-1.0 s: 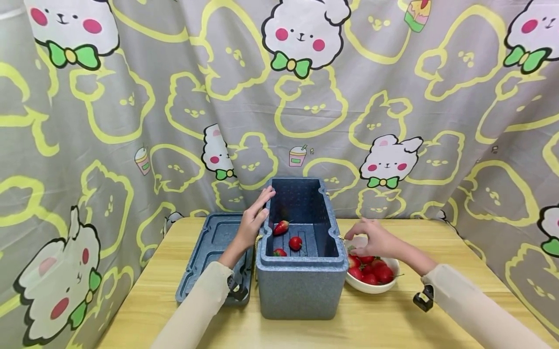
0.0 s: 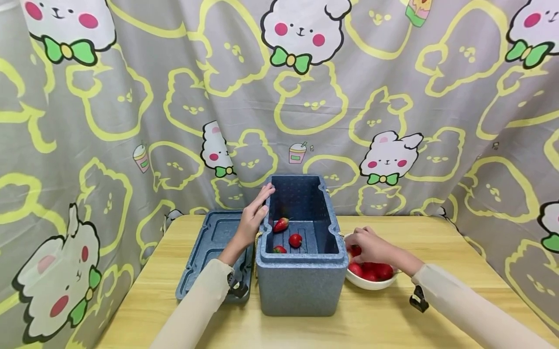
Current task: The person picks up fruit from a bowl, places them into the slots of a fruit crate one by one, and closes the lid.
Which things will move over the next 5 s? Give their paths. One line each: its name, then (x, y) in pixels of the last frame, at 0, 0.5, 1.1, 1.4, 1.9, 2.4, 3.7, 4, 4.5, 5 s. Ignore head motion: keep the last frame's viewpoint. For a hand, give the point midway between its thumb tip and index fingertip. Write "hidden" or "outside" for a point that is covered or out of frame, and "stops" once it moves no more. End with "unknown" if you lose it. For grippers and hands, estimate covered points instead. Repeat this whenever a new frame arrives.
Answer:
strawberry with pale yellow top: (353, 255) (353, 253) (353, 252) (353, 250) (354, 241) (355, 229) (338, 178) (326, 183) (312, 186) (304, 192)
right hand: (350, 262) (350, 261) (351, 260) (349, 257) (350, 244) (356, 228) (340, 178) (326, 184) (313, 188) (304, 195)

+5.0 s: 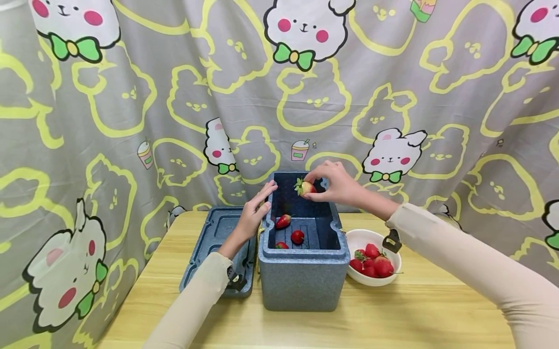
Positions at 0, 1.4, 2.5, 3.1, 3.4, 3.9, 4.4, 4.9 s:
strawberry with pale yellow top: (307, 189) (314, 247) stops
round red strawberry: (356, 265) (356, 265) (356, 265) (356, 265) (354, 258) (353, 255) (353, 249) (353, 236)
right hand: (306, 191) (338, 190) (355, 250) (354, 263) (351, 260) (352, 261) (350, 253) (354, 238)

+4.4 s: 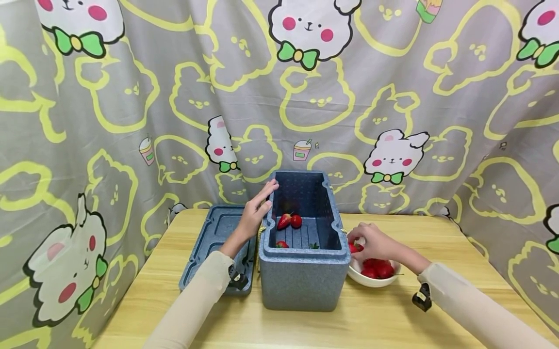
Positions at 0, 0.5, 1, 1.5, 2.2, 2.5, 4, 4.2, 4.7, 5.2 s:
round red strawberry: (354, 249) (354, 236) (360, 205) (356, 186) (332, 176) (321, 182) (291, 240) stops
right hand: (351, 253) (355, 239) (363, 207) (359, 188) (334, 177) (323, 182) (312, 192) (322, 190) (354, 205) (361, 237)

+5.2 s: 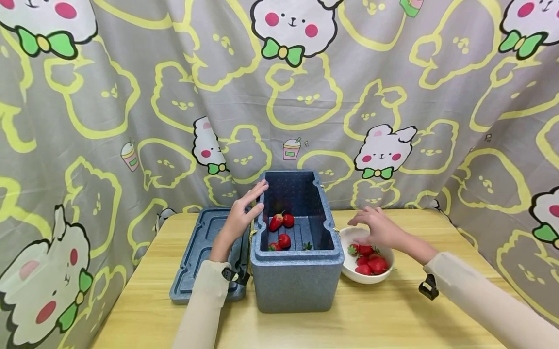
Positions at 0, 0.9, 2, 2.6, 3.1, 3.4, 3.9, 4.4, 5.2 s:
small leafy strawberry: (354, 249) (354, 249) (347, 243) (343, 232) (342, 209) (342, 194) (326, 187) (306, 194) (278, 237)
right hand: (353, 235) (354, 250) (344, 251) (343, 236) (345, 213) (345, 197) (331, 189) (310, 197) (296, 216)

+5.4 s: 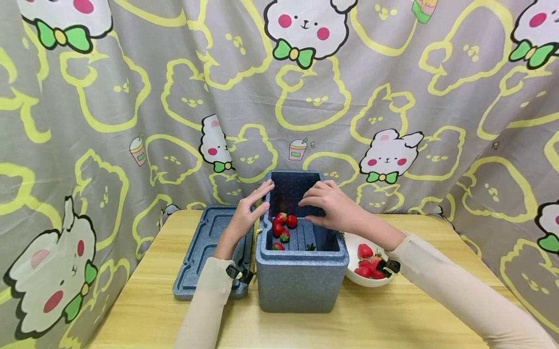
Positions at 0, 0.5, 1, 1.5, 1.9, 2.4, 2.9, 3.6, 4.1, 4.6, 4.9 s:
plump red strawberry: (364, 251) (364, 251) (364, 251) (364, 251) (364, 251) (363, 249) (361, 249) (360, 249) (357, 242) (354, 227) (356, 209)
right hand: (303, 215) (314, 205) (345, 203) (362, 226) (364, 244) (362, 252) (362, 253) (361, 256) (357, 245) (354, 230) (356, 212)

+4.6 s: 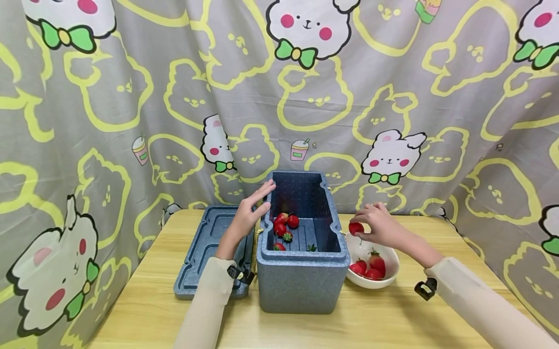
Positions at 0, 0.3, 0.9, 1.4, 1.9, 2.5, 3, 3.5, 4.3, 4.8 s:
plump red strawberry: (355, 228) (357, 210) (345, 187) (319, 192) (307, 204) (306, 224) stops
right hand: (356, 231) (357, 213) (346, 189) (319, 195) (304, 209) (308, 208) (331, 200) (353, 226) (360, 262) (362, 264)

